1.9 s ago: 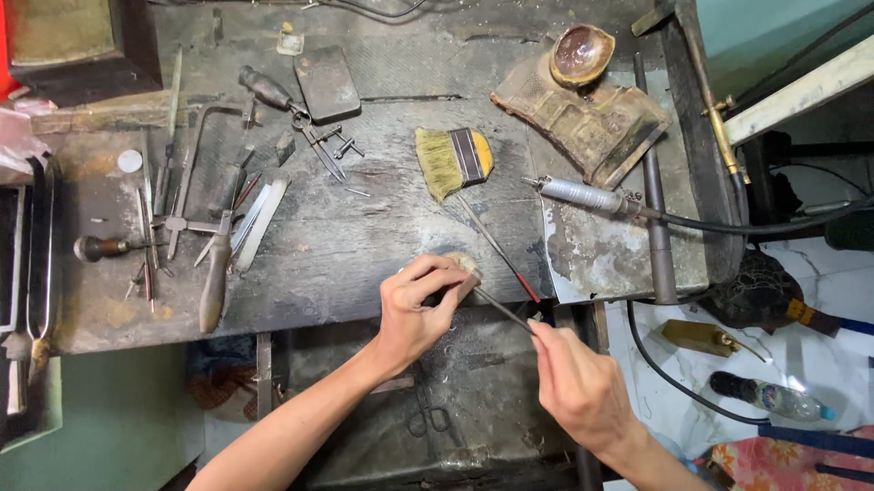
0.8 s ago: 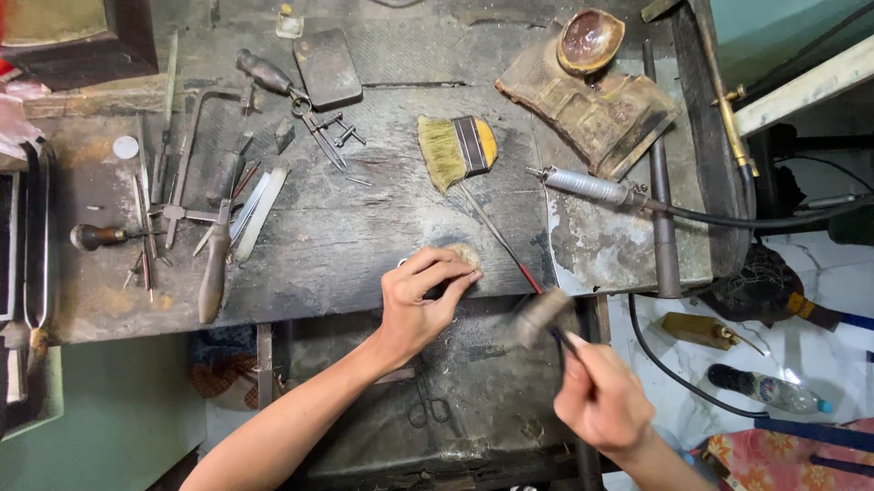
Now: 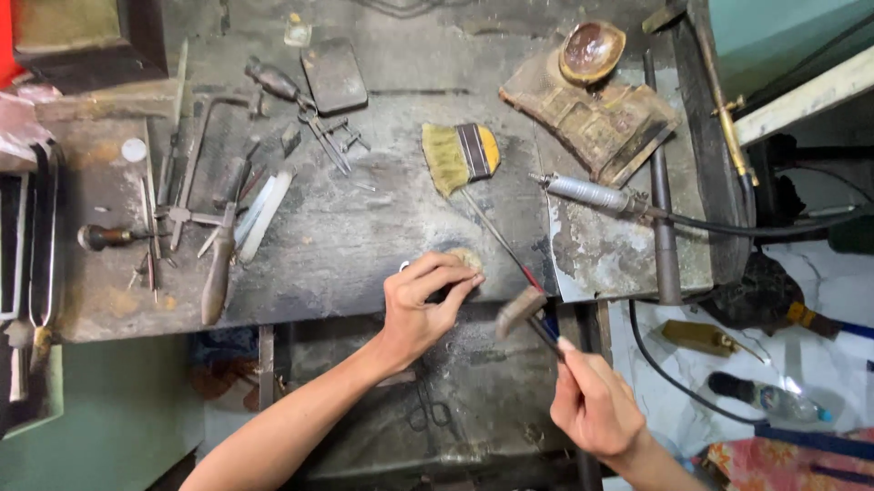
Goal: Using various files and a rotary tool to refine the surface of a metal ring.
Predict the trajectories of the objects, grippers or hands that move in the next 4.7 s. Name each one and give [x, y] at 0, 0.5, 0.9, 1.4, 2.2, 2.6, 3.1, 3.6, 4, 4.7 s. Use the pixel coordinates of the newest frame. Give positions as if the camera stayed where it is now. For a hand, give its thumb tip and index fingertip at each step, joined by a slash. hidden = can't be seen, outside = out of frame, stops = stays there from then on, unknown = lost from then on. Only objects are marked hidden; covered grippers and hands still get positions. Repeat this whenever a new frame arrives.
silver metal ring: [406, 266] [406, 266] [406, 266] [406, 266] [406, 266] [411, 268] [414, 259] hidden hidden [444, 272]
small hammer: [542, 334] [518, 363] [492, 381] [491, 383] [490, 381] [496, 383] [493, 403] stops
yellow paintbrush: [460, 154] [460, 154] [460, 154] [465, 152] [182, 175] stops
red-handled needle file: [501, 243] [501, 243] [501, 243] [501, 243] [501, 243] [501, 243] [485, 222] [314, 186] [292, 188] [292, 188]
left hand: [473, 284]/[474, 273] [467, 273]/[473, 255] [473, 210]/[472, 202] [462, 183]/[453, 114] [366, 233]/[364, 200] [418, 277]/[416, 260] [425, 264]/[421, 256] [408, 274]/[403, 281] [409, 280]/[411, 273] [446, 277]/[448, 270]
right hand: [557, 351]/[557, 330] [543, 386]/[536, 369] [515, 401]/[512, 385] [515, 400]/[512, 387] [508, 400]/[506, 386] [522, 384]/[520, 366] [512, 241]/[507, 225] [324, 215]/[326, 202] [359, 296]/[345, 272] [480, 490]/[475, 476]

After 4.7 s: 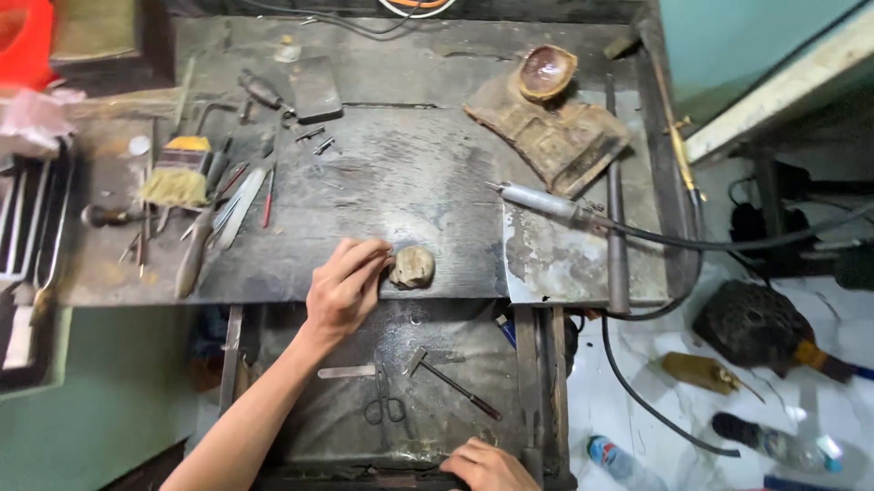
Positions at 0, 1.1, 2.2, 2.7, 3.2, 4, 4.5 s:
silver metal ring: [388, 255] [390, 258] [391, 255] [376, 243] [373, 249] [373, 247] [401, 240]
red-handled needle file: [270, 184] [270, 184] [270, 184] [270, 184] [270, 184] [240, 148] [418, 283]
left hand: [387, 260]/[387, 252] [391, 276]/[391, 264] [389, 268]/[388, 263] [377, 257]/[369, 249] [381, 261]/[372, 250] [385, 257]/[382, 239] [395, 247]/[408, 234]
right hand: [445, 482]/[442, 469] [459, 490]/outside [511, 381]/[529, 341] [514, 390]/[522, 348] [454, 381]/[451, 354] [227, 188]/[247, 169] [431, 319]/[427, 294]

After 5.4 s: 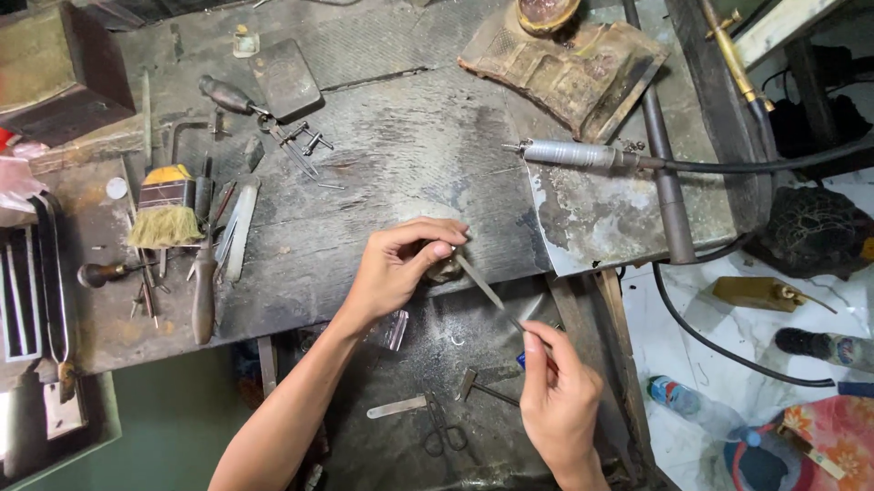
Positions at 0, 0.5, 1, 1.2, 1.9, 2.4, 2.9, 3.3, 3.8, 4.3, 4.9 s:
red-handled needle file: [489, 293] [469, 274] [469, 270] [461, 259] [481, 290] [478, 291] [476, 289] [481, 299] [481, 294] [482, 292] [476, 282]
left hand: [450, 251]/[460, 245] [450, 251]/[440, 199] stops
right hand: [525, 343]/[524, 326] [489, 320]/[482, 288] [486, 311]/[479, 281] [480, 306]/[474, 275] [503, 339]/[499, 310] [499, 332]/[495, 308] [499, 325]/[485, 308] [504, 338]/[492, 323] [503, 343]/[500, 311] [509, 341]/[503, 315] [492, 320]/[486, 297]

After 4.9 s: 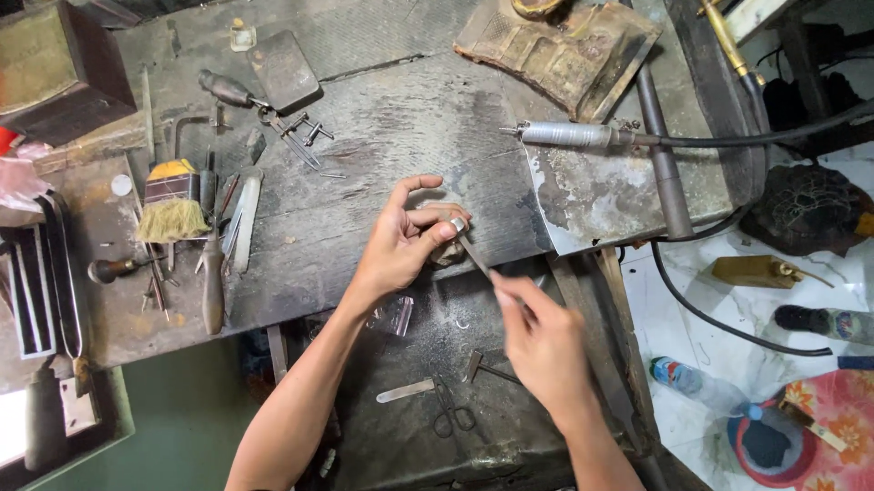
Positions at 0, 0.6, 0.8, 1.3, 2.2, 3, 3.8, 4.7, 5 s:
red-handled needle file: [478, 262] [461, 233] [467, 249] [474, 256] [448, 227] [472, 257] [477, 265] [461, 244] [467, 245]
left hand: [452, 230]/[437, 182] [452, 229]/[436, 182] [450, 227]/[435, 184] [449, 225]/[432, 185] [444, 235]/[399, 163] [445, 236]/[421, 173] [446, 237]/[419, 172] [452, 234]/[457, 223] [452, 230]/[457, 222]
right hand: [495, 299]/[488, 276] [489, 265]/[472, 251] [496, 283]/[478, 269] [499, 284]/[481, 269] [486, 271]/[461, 244] [496, 294]/[484, 264] [504, 310]/[496, 277] [482, 286]/[473, 254] [488, 272]/[469, 254]

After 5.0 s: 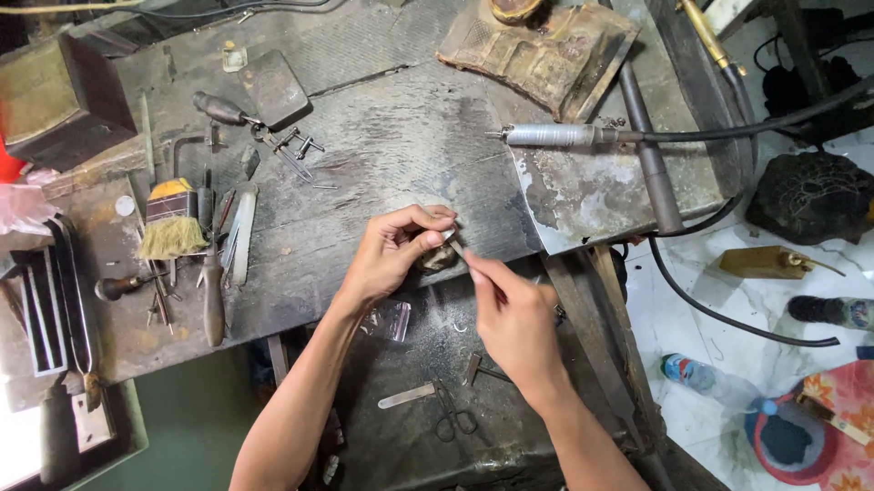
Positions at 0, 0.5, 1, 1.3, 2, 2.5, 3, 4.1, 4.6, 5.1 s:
red-handled needle file: [457, 248] [460, 253] [463, 253] [475, 275] [460, 256] [460, 253] [458, 249] [443, 229] stops
left hand: [444, 235]/[448, 226] [445, 236]/[449, 229] [444, 240]/[447, 236] [442, 240]/[445, 234] [443, 240]/[448, 233] [442, 238]/[427, 188] [441, 239]/[420, 198] stops
right hand: [480, 275]/[460, 257] [482, 278]/[462, 261] [480, 281]/[471, 257] [505, 317]/[495, 292] [480, 280]/[462, 265] [483, 282]/[467, 265] [485, 280]/[467, 263] [470, 265]/[463, 244] [476, 271]/[457, 254] [470, 266]/[456, 251]

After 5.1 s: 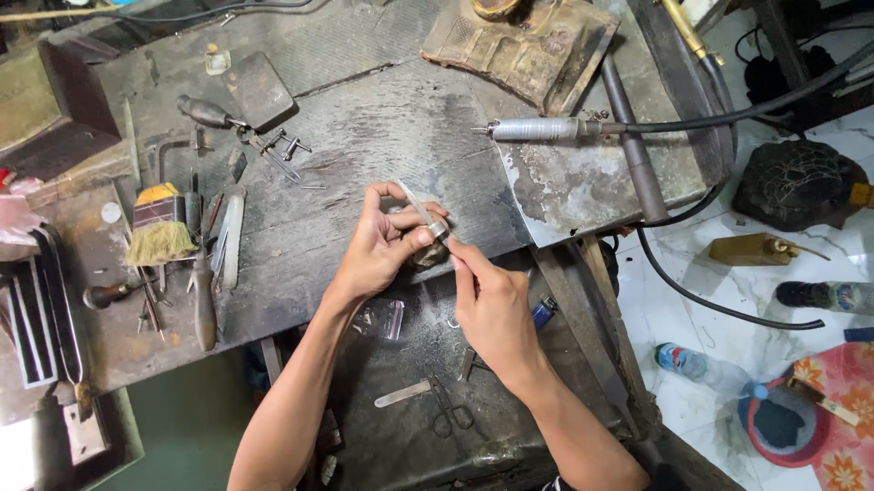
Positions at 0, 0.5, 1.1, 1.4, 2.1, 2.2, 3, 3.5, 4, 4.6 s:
red-handled needle file: [434, 225] [436, 225] [453, 254] [434, 225] [462, 271] [451, 250] [463, 271] [460, 264] [456, 264] [427, 222]
left hand: [431, 238]/[403, 199] [429, 234]/[397, 195] [434, 232]/[439, 220] [428, 232]/[403, 183] [428, 233]/[396, 182] [427, 232]/[396, 181] [431, 236]/[396, 190] [429, 235]/[396, 191] [426, 233]/[393, 188] [427, 235]/[396, 195]
right hand: [459, 260]/[444, 245] [468, 264]/[450, 246] [474, 293]/[467, 262] [458, 264]/[441, 244] [469, 279]/[451, 257] [472, 284]/[454, 260] [493, 316]/[486, 286] [485, 310]/[478, 283] [481, 299]/[463, 277] [457, 259]/[441, 243]

